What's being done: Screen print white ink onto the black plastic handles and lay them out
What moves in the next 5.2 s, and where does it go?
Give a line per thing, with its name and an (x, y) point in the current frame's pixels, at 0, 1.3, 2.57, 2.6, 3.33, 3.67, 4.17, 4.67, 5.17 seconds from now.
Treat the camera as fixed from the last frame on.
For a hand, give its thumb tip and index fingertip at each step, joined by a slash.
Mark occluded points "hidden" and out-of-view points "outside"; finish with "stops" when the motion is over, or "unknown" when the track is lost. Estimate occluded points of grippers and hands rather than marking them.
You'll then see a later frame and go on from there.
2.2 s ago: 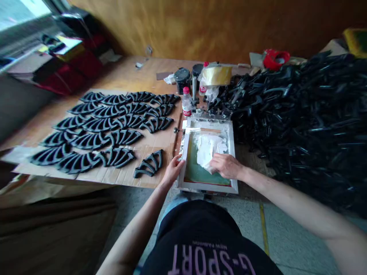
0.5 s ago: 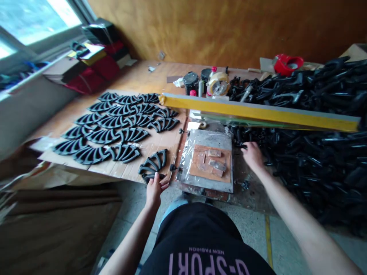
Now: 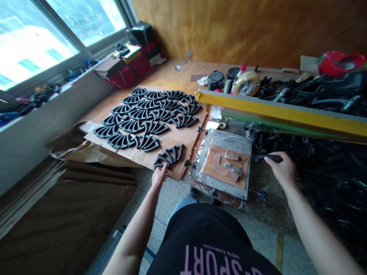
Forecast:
silk screen frame with yellow edge: (267, 112) (267, 112) (232, 163) (230, 162) (230, 160) (230, 160) (271, 114) (279, 117) (279, 117)
small ink squeegee: (247, 107) (247, 107) (247, 107) (247, 107) (228, 158) (232, 140) (248, 104) stops
bunch of black plastic handles: (171, 155) (174, 135) (181, 132) stops
black plastic handle: (161, 163) (173, 142) hidden hidden hidden hidden hidden hidden hidden
black plastic handle: (272, 158) (233, 162) hidden hidden hidden hidden (231, 160) (212, 157) (192, 156)
left hand: (168, 163)/(167, 169) (185, 147)/(184, 143) (204, 151)/(203, 145) (204, 154)/(202, 146) (205, 159)/(202, 151) (205, 156)/(202, 148) (201, 108)/(211, 113) (209, 157)/(206, 162) (188, 152)/(186, 158)
right hand: (265, 158)/(268, 156) (185, 146)/(190, 143) (263, 149)/(263, 139) (261, 146)/(263, 135) (231, 165)/(228, 166) (230, 148)/(229, 139) (238, 159)/(244, 161) (229, 164)/(228, 167) (284, 164)/(283, 159)

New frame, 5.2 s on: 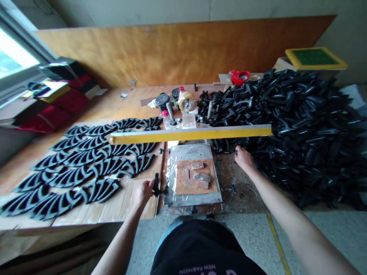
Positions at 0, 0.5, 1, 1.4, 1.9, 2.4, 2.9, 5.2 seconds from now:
silk screen frame with yellow edge: (192, 135) (192, 135) (192, 135) (192, 135) (194, 174) (193, 172) (193, 172) (194, 148)
small ink squeegee: (189, 120) (189, 120) (189, 120) (189, 120) (189, 120) (191, 175) (189, 170) (184, 129)
black plastic handle: (156, 184) (159, 177) (147, 179) (134, 186) stops
black plastic handle: (237, 152) (200, 166) (194, 172) (191, 174) hidden hidden hidden hidden
left hand: (154, 180)/(154, 188) (164, 179)/(159, 182) (153, 186)/(150, 185) (148, 158)/(151, 156) (160, 173)/(164, 168) (171, 181)/(168, 173) (169, 180)/(167, 172) (141, 145)/(157, 147)
right hand: (236, 155)/(234, 151) (201, 166)/(201, 165) (198, 172)/(193, 172) (189, 182)/(185, 170) (215, 149)/(214, 142) (197, 173)/(195, 176) (192, 172)/(189, 169) (199, 174)/(194, 172)

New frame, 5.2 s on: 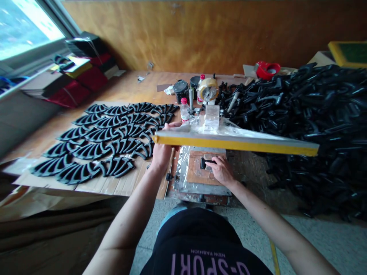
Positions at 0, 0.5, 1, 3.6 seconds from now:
silk screen frame with yellow edge: (221, 138) (207, 162) (207, 163) (211, 160)
small ink squeegee: (212, 117) (208, 140) (210, 165) (210, 108)
black plastic handle: (207, 163) hidden hidden (148, 172)
left hand: (168, 127)/(181, 132) (184, 168)/(180, 159) (183, 168)/(181, 162) (170, 150)/(179, 150)
right hand: (212, 166)/(207, 164) (213, 145)/(214, 135) (212, 169)/(211, 171) (229, 161)/(225, 156)

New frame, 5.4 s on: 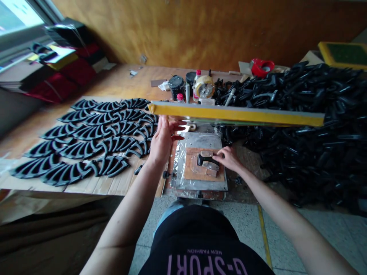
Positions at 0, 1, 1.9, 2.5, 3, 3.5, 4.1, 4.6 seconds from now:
silk screen frame with yellow edge: (224, 116) (205, 120) (208, 160) (204, 159) (204, 159) (224, 125) (231, 117) (231, 117)
small ink squeegee: (207, 102) (207, 102) (207, 102) (206, 171) (203, 152) (209, 106) stops
black plastic handle: (208, 160) hidden (137, 178) (137, 178) (137, 178) (137, 178) (137, 178) (134, 174)
black plastic handle: hidden (264, 136) hidden hidden hidden (208, 160) (158, 175) (133, 180)
right hand: (218, 153)/(221, 153) (259, 138)/(259, 135) unknown

